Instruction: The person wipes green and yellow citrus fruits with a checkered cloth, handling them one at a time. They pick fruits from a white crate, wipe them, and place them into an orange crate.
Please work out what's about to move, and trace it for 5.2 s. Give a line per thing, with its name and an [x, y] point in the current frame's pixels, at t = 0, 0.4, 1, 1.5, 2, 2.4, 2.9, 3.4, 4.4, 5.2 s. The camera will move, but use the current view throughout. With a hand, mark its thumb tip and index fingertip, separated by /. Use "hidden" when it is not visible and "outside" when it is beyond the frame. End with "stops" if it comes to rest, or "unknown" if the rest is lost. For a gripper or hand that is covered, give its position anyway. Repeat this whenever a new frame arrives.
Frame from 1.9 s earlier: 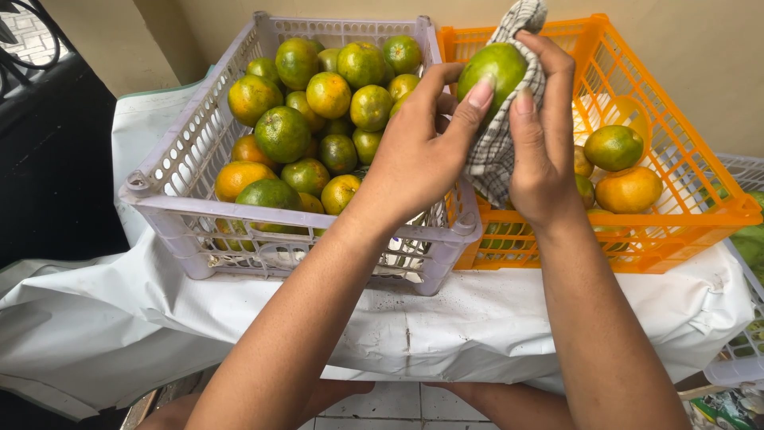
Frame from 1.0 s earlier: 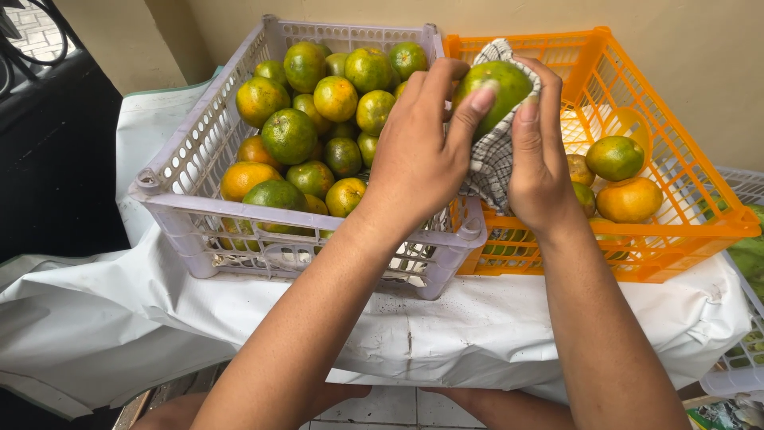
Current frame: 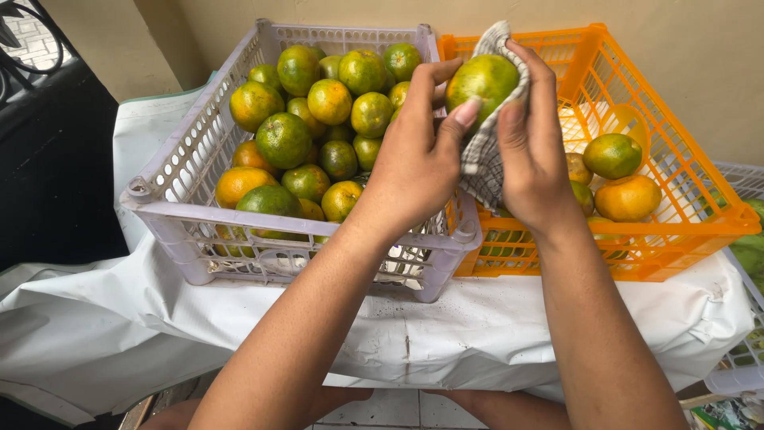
green citrus fruit: [483, 87] [436, 88] [496, 110] [469, 93] [495, 108] [473, 89] [477, 108] [479, 100] [483, 99] [492, 100]
checkered cloth: [489, 137] [469, 119] [515, 150] [488, 129] [505, 153] [496, 136] [492, 145] [493, 145] [489, 151] [509, 141]
left hand: [474, 104]/[466, 73] [443, 79]/[429, 72] [485, 116]/[502, 69] [459, 75]/[471, 47] [492, 116]/[493, 57] [477, 87]/[462, 53] [461, 93]/[455, 85] [493, 111]/[472, 75] [470, 103]/[471, 99] [493, 132]/[492, 60]
right hand: [511, 105]/[507, 47] [488, 125]/[461, 65] [560, 87]/[500, 53] [465, 145]/[508, 49] [528, 126]/[505, 67] [519, 96]/[504, 50] [508, 107]/[490, 60] [508, 109]/[501, 50] [507, 115]/[494, 67] [589, 114]/[528, 34]

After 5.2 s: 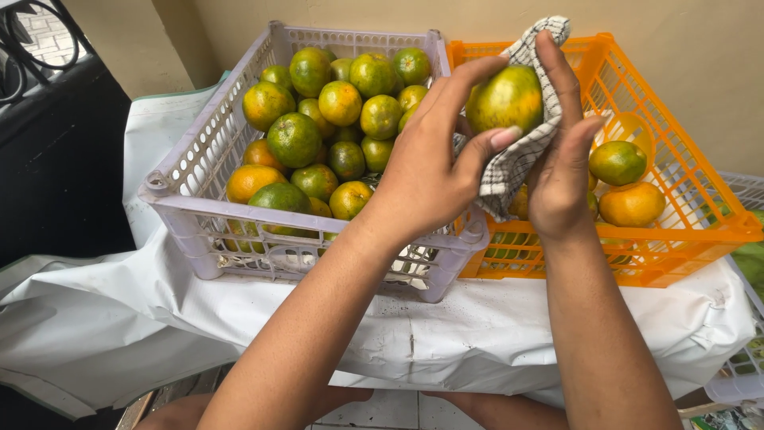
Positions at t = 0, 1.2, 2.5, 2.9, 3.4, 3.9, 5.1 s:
green citrus fruit: [505, 103] [516, 129] [491, 102] [512, 117] [497, 104] [463, 111] [482, 102]
checkered cloth: [521, 143] [526, 170] [502, 147] [519, 166] [511, 157] [488, 140] [501, 147]
left hand: [505, 134]/[505, 64] [468, 177]/[540, 104] [503, 100]/[478, 138] [505, 131]/[524, 69] [506, 114]/[485, 78] [488, 96]/[474, 82] [469, 82]/[469, 75]
right hand: [601, 118]/[542, 39] [566, 97]/[523, 86] [526, 104]/[521, 66] [568, 97]/[522, 77] [557, 91]/[525, 63] [503, 125]/[491, 80] [515, 119]/[520, 68]

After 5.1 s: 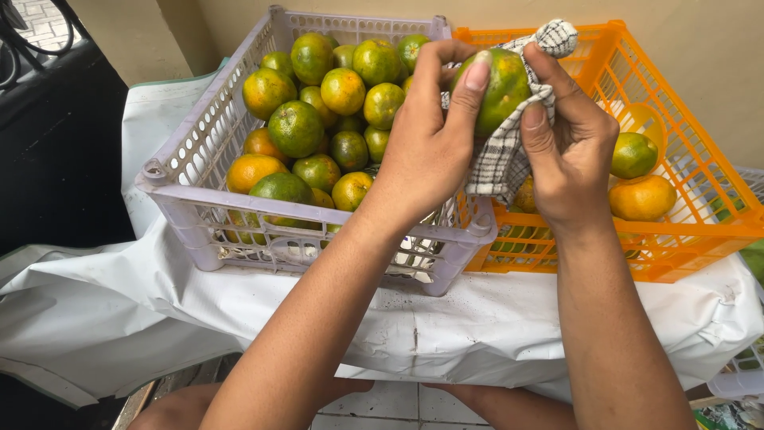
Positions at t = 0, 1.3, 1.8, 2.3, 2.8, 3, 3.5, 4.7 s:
green citrus fruit: [493, 90] [485, 80] [462, 58] [462, 61] [459, 66] [460, 66] [455, 63] [502, 100]
checkered cloth: [511, 137] [569, 127] [627, 123] [500, 148] [506, 129] [516, 125] [491, 128] [493, 165]
left hand: [481, 68]/[479, 61] [494, 87]/[461, 53] [469, 65]/[433, 31] [473, 68]/[438, 33] [477, 70]/[439, 33] [476, 71]/[443, 37] [472, 69]/[434, 33] [477, 105]/[474, 82]
right hand: [527, 108]/[533, 54] [640, 102]/[665, 99] [664, 163]/[711, 135] [495, 130]/[485, 110] [481, 135]/[501, 140] [494, 130]/[518, 133] [466, 127]/[509, 101] [493, 108]/[503, 66]

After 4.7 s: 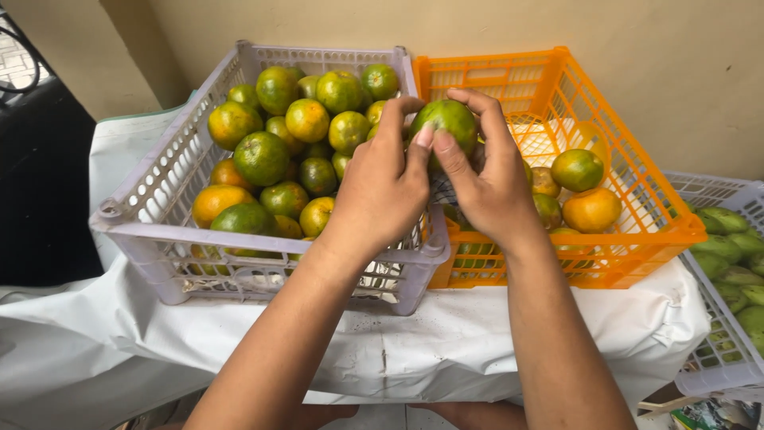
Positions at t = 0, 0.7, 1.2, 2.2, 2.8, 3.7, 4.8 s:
green citrus fruit: [444, 130] [546, 167] [545, 170] [542, 178] stops
checkered cloth: [444, 189] [388, 208] stops
yellow-green citrus fruit: [318, 216] [318, 216] [318, 216] [318, 216] [318, 216] [345, 226] [324, 155]
left hand: [427, 134]/[424, 111] [492, 194]/[501, 180] [492, 205]/[498, 190] [310, 192]/[330, 173] [302, 210]/[295, 217] [311, 221]/[309, 228] [369, 173]/[339, 165]
right hand: [441, 136]/[450, 97] [528, 178]/[551, 146] [532, 173]/[546, 152] [370, 183]/[337, 168] [338, 245]/[323, 215] [373, 259]/[342, 200] [373, 169]/[391, 127]

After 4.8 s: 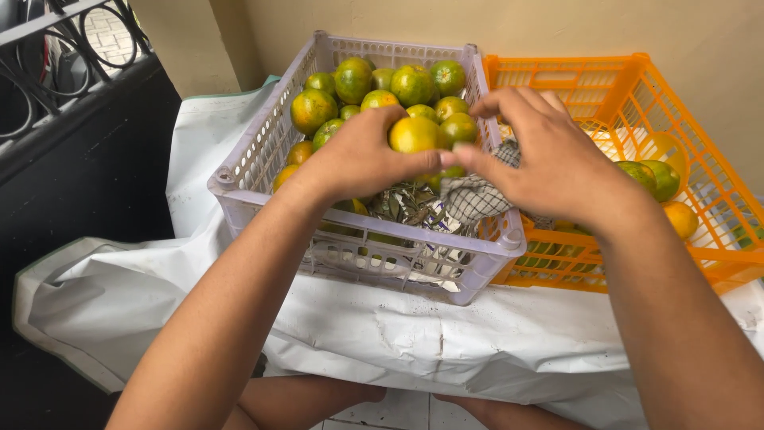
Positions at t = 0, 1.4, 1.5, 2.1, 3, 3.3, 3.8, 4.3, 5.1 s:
checkered cloth: [483, 191] [571, 115] [554, 128] [566, 130] [536, 118] [523, 114] [543, 119] [557, 142] [569, 153]
yellow-green citrus fruit: [415, 139] [528, 135] [513, 124] [508, 126] [521, 108] [487, 98] [530, 112] [537, 121] [556, 118]
left hand: [454, 159]/[418, 150] [560, 101]/[536, 126] [539, 88]/[513, 117] [547, 103]/[511, 110] [538, 101]/[514, 100] [498, 70]/[480, 90] [548, 107]/[528, 95] [543, 142]/[567, 97] [568, 143]/[561, 84]
right hand: [456, 156]/[471, 118] [568, 49]/[581, 57] [561, 64]/[576, 75] [557, 107]/[574, 117] [557, 108]/[544, 71] [497, 143]/[514, 78] [572, 115]/[556, 82] [593, 110]/[559, 84] [610, 118]/[581, 83]

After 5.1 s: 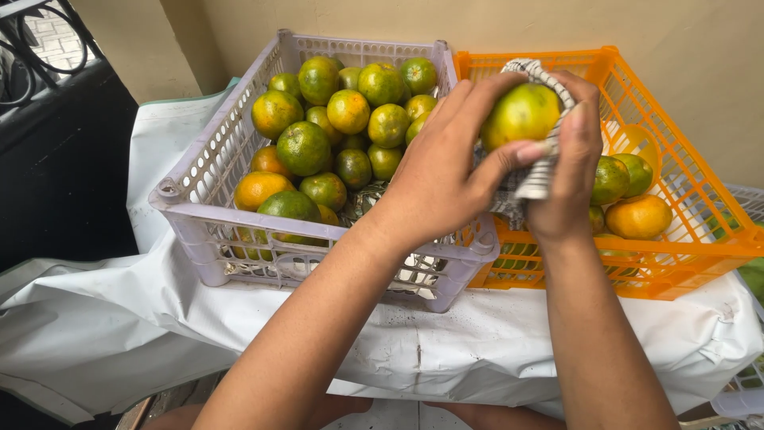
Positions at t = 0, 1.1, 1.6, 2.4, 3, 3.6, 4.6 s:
checkered cloth: [536, 155] [537, 177] [522, 148] [517, 145] [497, 148] stops
yellow-green citrus fruit: [522, 118] [528, 131] [510, 136] [497, 116] [485, 125] [487, 121] [492, 126]
left hand: [536, 145]/[526, 82] [521, 175]/[551, 101] [515, 116]/[483, 151] [510, 122]/[480, 103] [510, 116]/[473, 130] [504, 122]/[490, 97] [472, 88]/[469, 113]
right hand: [577, 118]/[547, 81] [592, 99]/[548, 103] [558, 119]/[536, 99] [559, 106]/[530, 74] [523, 117]/[488, 109] [522, 121]/[506, 83] [518, 134]/[506, 75]

